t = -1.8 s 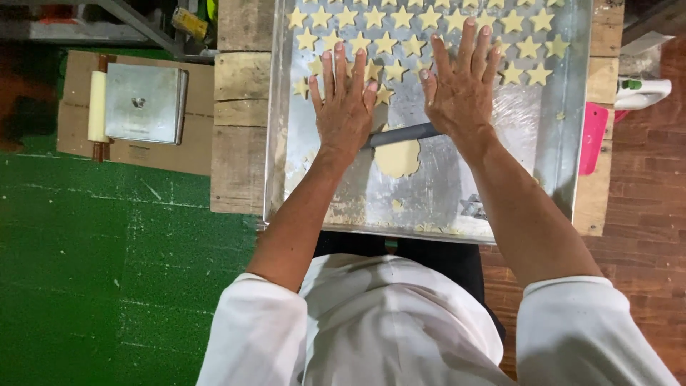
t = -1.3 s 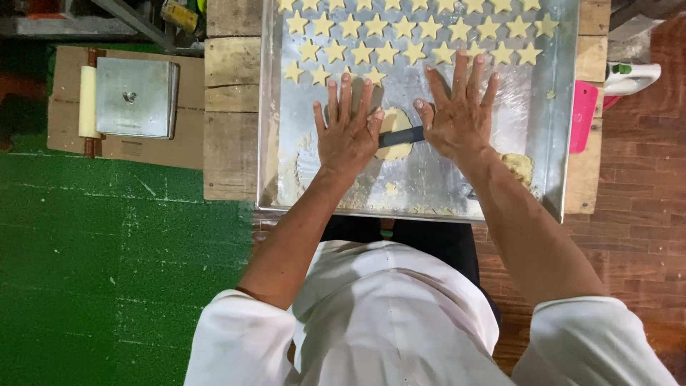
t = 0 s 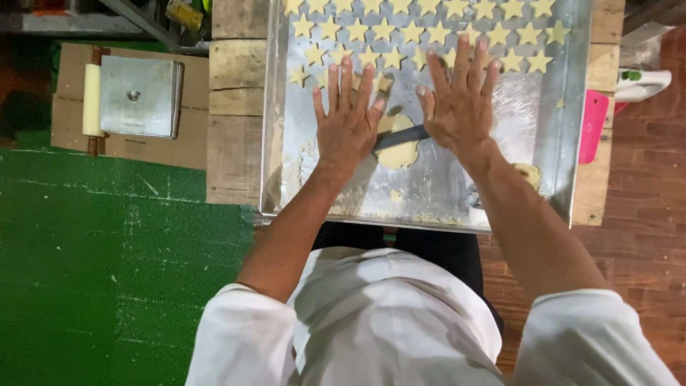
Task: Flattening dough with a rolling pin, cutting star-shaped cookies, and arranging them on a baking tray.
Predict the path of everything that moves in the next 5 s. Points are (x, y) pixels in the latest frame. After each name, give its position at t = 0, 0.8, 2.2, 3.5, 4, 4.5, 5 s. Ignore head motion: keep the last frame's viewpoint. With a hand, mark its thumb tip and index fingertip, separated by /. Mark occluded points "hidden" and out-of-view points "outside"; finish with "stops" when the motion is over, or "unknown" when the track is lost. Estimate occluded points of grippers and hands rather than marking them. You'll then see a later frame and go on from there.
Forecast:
dark gray rolling pin: (401, 137) (494, 138) (537, 116) (397, 158) (392, 133) (392, 139) (394, 161)
left hand: (382, 103)/(369, 66) (383, 126)/(390, 119) (393, 131)/(397, 127) (366, 150)/(358, 125) (360, 108)/(360, 73) (360, 119)/(361, 88) (370, 158)/(365, 127)
right hand: (423, 89)/(431, 48) (526, 150)/(521, 136) (537, 155)/(541, 147) (420, 158)/(416, 144) (418, 98)/(423, 60) (414, 111)/(422, 73) (417, 145)/(423, 112)

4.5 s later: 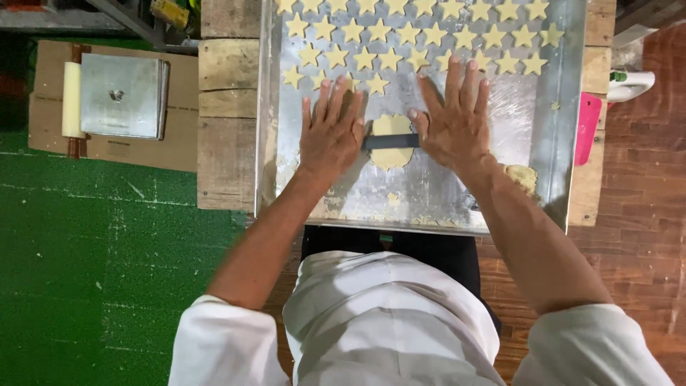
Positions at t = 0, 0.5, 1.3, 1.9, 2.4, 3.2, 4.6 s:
dark gray rolling pin: (393, 142) (396, 163) (414, 178) stops
metal star cookie cutter: (475, 202) (475, 200) (476, 198) (462, 157) (448, 99) (394, 135) (394, 128)
left hand: (359, 121)/(360, 90) (370, 160)/(364, 129) (396, 160)/(394, 131) (401, 137)/(406, 117) (395, 131)/(404, 111) (363, 141)/(377, 125) (390, 135)/(393, 127)
right hand: (414, 112)/(422, 74) (418, 148)/(423, 114) (465, 215)/(471, 193) (456, 175)/(459, 153) (441, 116)/(461, 87) (398, 145)/(397, 117) (410, 128)/(404, 114)

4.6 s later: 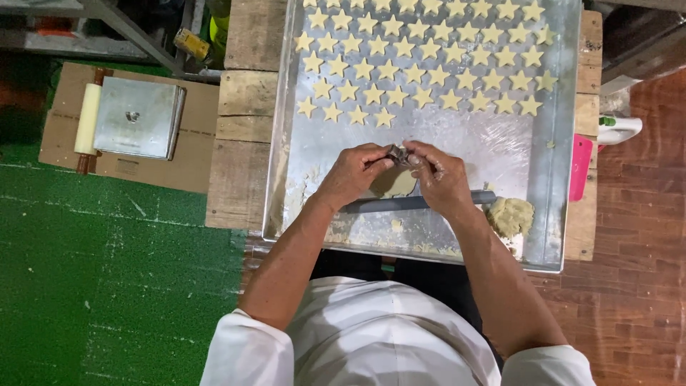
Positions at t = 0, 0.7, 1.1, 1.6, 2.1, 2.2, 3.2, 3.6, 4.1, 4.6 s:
dark gray rolling pin: (419, 203) (419, 203) (419, 203) (419, 203) (419, 203) (419, 203) (412, 164) (413, 162) (411, 157) (409, 151)
left hand: (393, 161)/(397, 154) (368, 162)/(382, 151) (361, 164)/(383, 158) (362, 166)/(383, 157) (364, 167)/(380, 156) (362, 163)/(376, 150) (363, 166)/(365, 153) (369, 166)/(354, 157) (368, 157)/(352, 154) (368, 137)/(352, 149)
right hand: (412, 156)/(407, 144) (414, 158)/(407, 158) (408, 160)/(402, 159) (409, 160)/(402, 158) (410, 158)/(402, 155) (415, 155)/(406, 147) (430, 174)/(427, 158) (429, 170)/(425, 159) (429, 161)/(427, 155) (432, 155)/(424, 151)

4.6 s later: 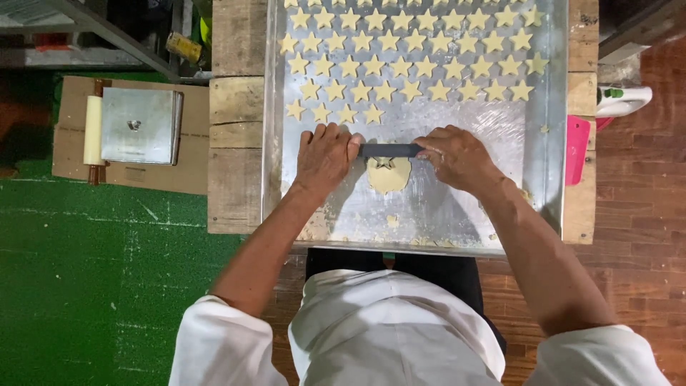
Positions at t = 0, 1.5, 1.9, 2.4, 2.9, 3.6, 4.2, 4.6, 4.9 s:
dark gray rolling pin: (401, 150) (399, 164) (409, 222) stops
metal star cookie cutter: (386, 159) (386, 159) (386, 159) (385, 159) (387, 145) (402, 176) stops
left hand: (359, 140)/(345, 150) (360, 167)/(349, 164) (376, 213)/(368, 211) (368, 199)/(368, 197) stops
right hand: (425, 152)/(417, 148) (419, 175)/(418, 160) (411, 190)/(409, 168) (391, 170)/(392, 156) (397, 155)/(399, 146) (408, 186)/(403, 170) (406, 182)/(404, 169) (403, 188)/(404, 173) (399, 189)/(404, 174)

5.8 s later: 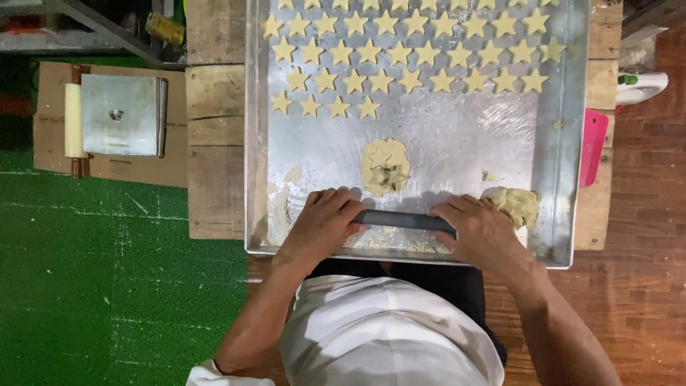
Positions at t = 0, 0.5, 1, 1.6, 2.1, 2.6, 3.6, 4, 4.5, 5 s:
dark gray rolling pin: (403, 220) (401, 179) (400, 172) (400, 169) (396, 186) (395, 185) (395, 202) (398, 242) (400, 234) (400, 234)
metal star cookie cutter: (390, 177) (390, 177) (390, 177) (390, 177) (390, 177) (390, 177) (390, 177) (390, 177) (390, 178) (440, 152)
left hand: (365, 228)/(363, 211) (364, 188)/(355, 172) (365, 174)/(345, 175) (360, 159)/(344, 170) (362, 188)/(345, 188) (359, 178)/(346, 180) (364, 198)/(349, 192) (364, 235)/(355, 217) (361, 223)/(353, 211) (359, 217)/(354, 208)
right hand: (432, 232)/(434, 216) (427, 187)/(425, 175) (425, 176)/(422, 168) (425, 169)/(422, 163) (425, 190)/(422, 179) (425, 187)/(423, 176) (424, 199)/(424, 185) (415, 216)/(411, 194) (392, 196)/(390, 175) (442, 166)/(438, 148)

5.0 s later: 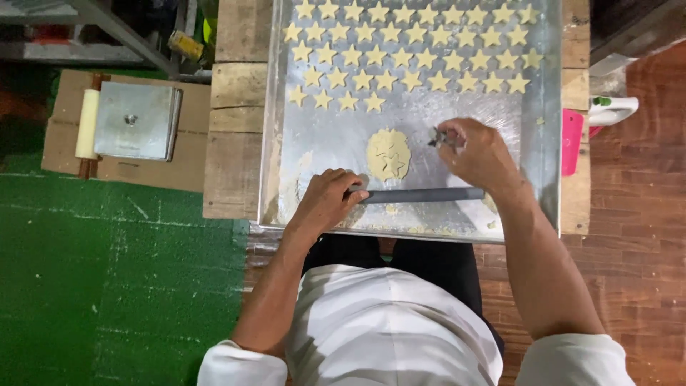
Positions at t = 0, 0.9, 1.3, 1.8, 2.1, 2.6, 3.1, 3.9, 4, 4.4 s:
flattened piece of dough: (388, 154) (386, 157) (386, 159) (387, 159) (389, 159) (387, 191) (385, 212) stops
metal star cookie cutter: (439, 138) hidden hidden hidden hidden (437, 146) (437, 146) (451, 152) stops
left hand: (367, 192)/(361, 187) (371, 136)/(381, 130) (380, 139)/(383, 135) (382, 138)/(383, 139) (379, 143)/(382, 145) (374, 196)/(374, 198) (373, 197)/(380, 194) (323, 122)/(330, 121) stops
right hand: (441, 149)/(438, 133) (402, 142)/(397, 133) (395, 134)/(392, 128) (397, 143)/(398, 136) (399, 142)/(397, 136) (408, 173)/(404, 176) (412, 175)/(411, 162) (403, 163)/(402, 148) (396, 158)/(395, 143) (386, 157)/(389, 142)

